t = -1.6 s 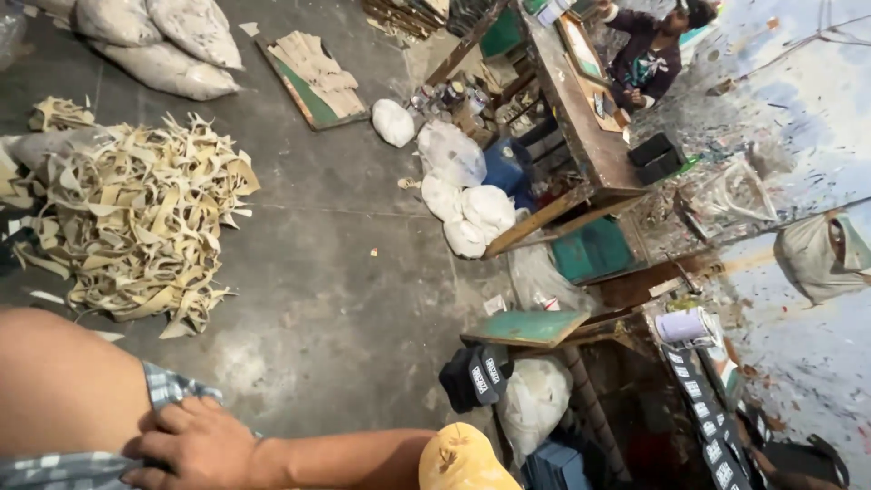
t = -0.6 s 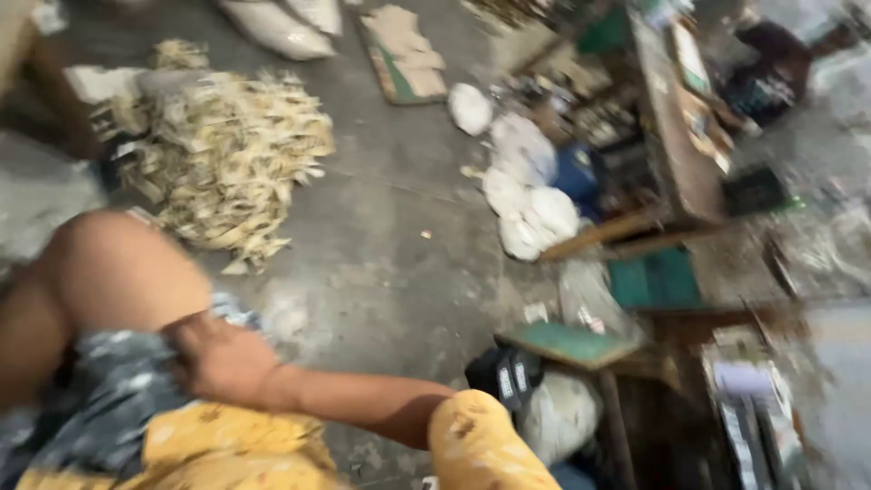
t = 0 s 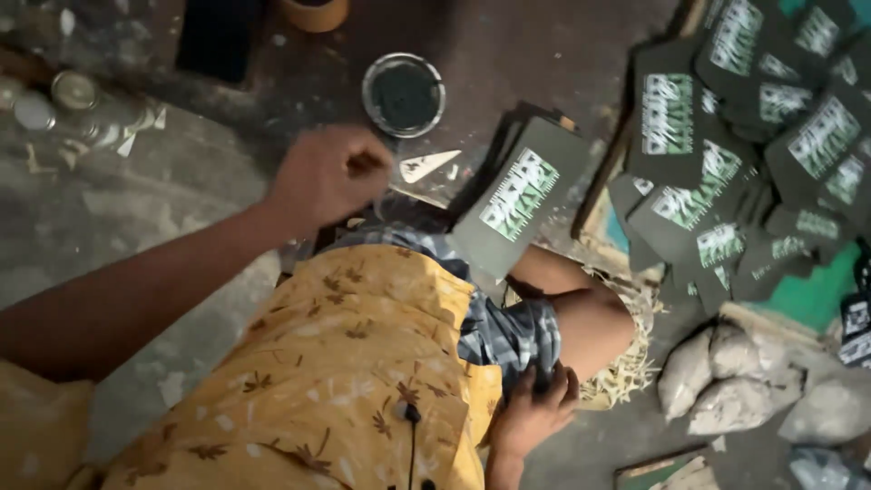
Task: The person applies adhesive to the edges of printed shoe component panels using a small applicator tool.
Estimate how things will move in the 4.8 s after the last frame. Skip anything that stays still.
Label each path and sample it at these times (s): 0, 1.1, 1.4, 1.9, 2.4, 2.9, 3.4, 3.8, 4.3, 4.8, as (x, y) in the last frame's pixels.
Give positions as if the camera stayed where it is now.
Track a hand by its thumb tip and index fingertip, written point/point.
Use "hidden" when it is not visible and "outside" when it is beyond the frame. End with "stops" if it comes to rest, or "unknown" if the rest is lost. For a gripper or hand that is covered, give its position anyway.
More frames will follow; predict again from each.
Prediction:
thin needle-like applicator: hidden hidden (292, 160) (309, 100) (314, 131) (316, 125) stops
left hand: (387, 168)/(385, 159) (194, 124)/(180, 122) (288, 165)/(278, 157) (306, 110)/(305, 105) (305, 128)/(299, 135) (311, 125)/(303, 131) (312, 123)/(304, 129) (309, 122)/(302, 131) (314, 125)/(303, 132) (305, 114)/(302, 126)
right hand: (530, 366)/(558, 360) (475, 293)/(488, 266) (349, 234)/(357, 182) (352, 209)/(359, 163) (353, 200)/(363, 155) stops

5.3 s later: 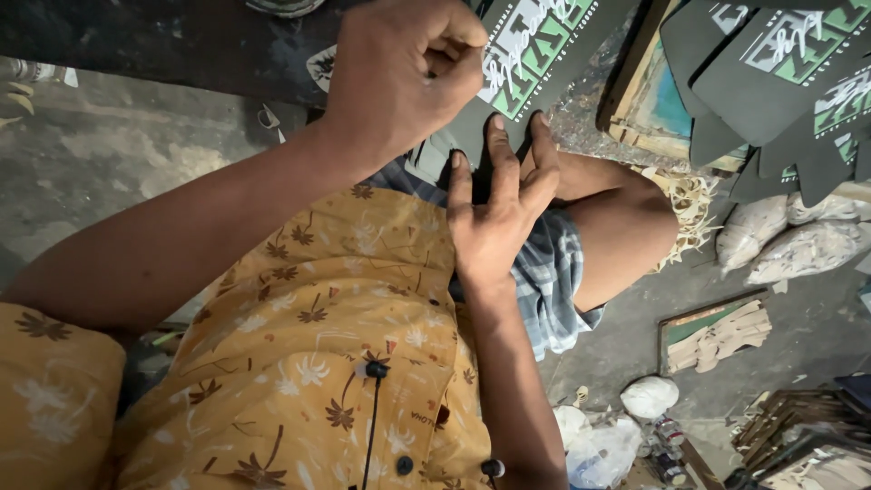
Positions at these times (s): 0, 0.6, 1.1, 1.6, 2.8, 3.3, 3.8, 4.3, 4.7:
thin needle-like applicator: (485, 48) (483, 40) (473, 65) (396, 23) (367, 4) (323, 4) outside outside (493, 33)
dark green printed shoe panel: (533, 45) (533, 45) (548, 30) (729, 64) hidden hidden hidden hidden hidden
dark green printed shoe panel: hidden hidden hidden (537, 45) outside (547, 31) (516, 72) (517, 77) (526, 54)
left hand: (481, 42)/(474, 48) (476, 38)/(472, 36) (459, 65)/(460, 55) (390, 26)/(382, 20) (358, 25)/(344, 7) (312, 9)/outside outside outside (484, 36)/(475, 27)
right hand: (461, 160)/(495, 123) (468, 157)/(504, 122) (499, 127)/(565, 99) (786, 88)/outside (677, 67)/(690, 34) (588, 108)/(608, 93) (521, 162)/(530, 149) (519, 162)/(527, 149) (497, 149)/(531, 94)

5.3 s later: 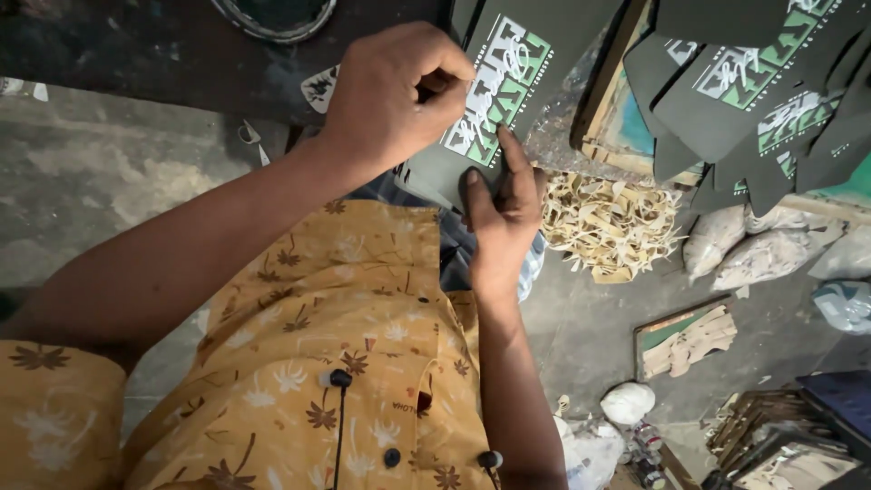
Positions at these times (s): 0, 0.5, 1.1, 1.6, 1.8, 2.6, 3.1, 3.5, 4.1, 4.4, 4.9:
thin needle-like applicator: (472, 82) (469, 85) (468, 83) outside outside (451, 37) (493, 54) (494, 57) outside outside (390, 10)
left hand: (466, 80)/(458, 76) (462, 84)/(455, 78) (462, 83)/(454, 75) (368, 14)/(359, 9) outside (440, 34)/(434, 28) (484, 53)/(477, 47) (488, 55)/(480, 51) outside outside (377, 10)/(370, 3)

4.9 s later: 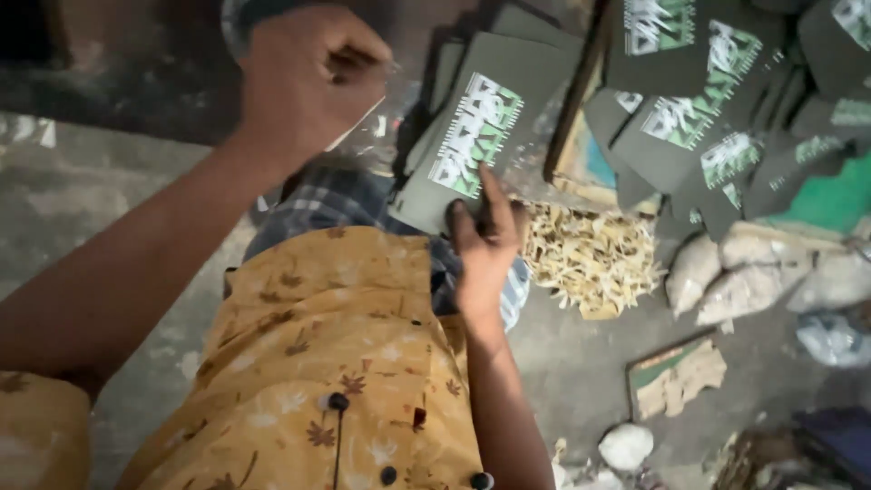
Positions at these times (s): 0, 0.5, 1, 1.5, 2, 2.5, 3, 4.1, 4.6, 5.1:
thin needle-like applicator: (391, 67) (519, 97) (519, 100) (511, 93) (284, 36) (349, 89) (411, 140) (425, 143) (432, 143) (433, 149)
left hand: (380, 67)/(374, 61) (512, 96)/(508, 90) (513, 95)/(507, 94) (500, 89)/(498, 84) (268, 36)/(268, 34) (304, 63)/(305, 63) (409, 142)/(401, 136) (422, 142)/(418, 139) (429, 143)/(422, 141) (427, 148)/(423, 146)
right hand: (459, 211)/(484, 170) (458, 213)/(483, 172) (458, 213)/(485, 172) (454, 210)/(479, 168) (458, 216)/(480, 174) (459, 208)/(483, 166) (424, 199)/(460, 147) (414, 219)/(467, 157) stops

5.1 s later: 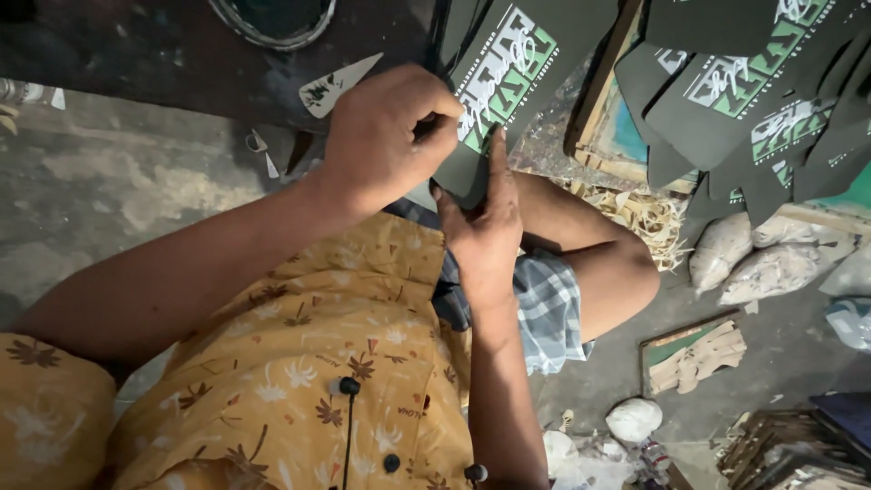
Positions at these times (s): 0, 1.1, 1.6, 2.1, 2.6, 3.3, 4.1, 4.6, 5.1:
thin needle-like applicator: (460, 116) (462, 118) (458, 97) (460, 98) (462, 91) (469, 78) (416, 70) (364, 85) outside
left hand: (453, 114)/(450, 111) (457, 113)/(452, 111) (453, 95)/(445, 100) (456, 93)/(447, 98) (460, 89)/(449, 91) (457, 78)/(453, 77) (403, 74)/(402, 68) (358, 84)/(354, 78) outside
right hand: (439, 195)/(502, 131) (441, 195)/(505, 129) (441, 195)/(506, 128) (442, 194)/(507, 128) (442, 192)/(507, 127) (456, 189)/(530, 127) (598, 131)/(617, 106) (481, 145)/(536, 111) (489, 179)/(540, 130)

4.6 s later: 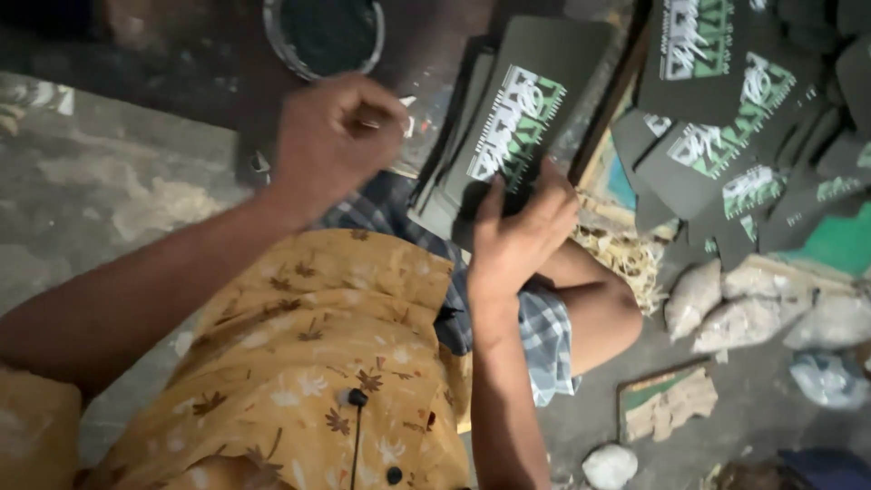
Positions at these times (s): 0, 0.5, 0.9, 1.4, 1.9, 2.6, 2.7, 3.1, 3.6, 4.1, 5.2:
thin needle-like applicator: (406, 120) (349, 33) (467, 119) (502, 123) (496, 120) (494, 127) (473, 108) (344, 7) outside (537, 112) (505, 114)
left hand: (400, 119)/(398, 113) (337, 35)/(331, 34) (456, 115)/(455, 110) (497, 121)/(491, 118) (491, 118)/(485, 117) (489, 126)/(485, 119) (466, 106)/(463, 96) (328, 12)/(328, 10) (342, 4)/outside (526, 110)/(526, 104) (502, 112)/(497, 110)
right hand: (498, 181)/(551, 157) (502, 212)/(550, 174) (462, 231)/(525, 170) (461, 229)/(522, 169) (460, 229)/(520, 168) (462, 228)/(521, 168) (465, 232)/(522, 171) (464, 236)/(520, 177) (466, 238)/(521, 180) (454, 246)/(514, 183) (448, 244)/(511, 182)

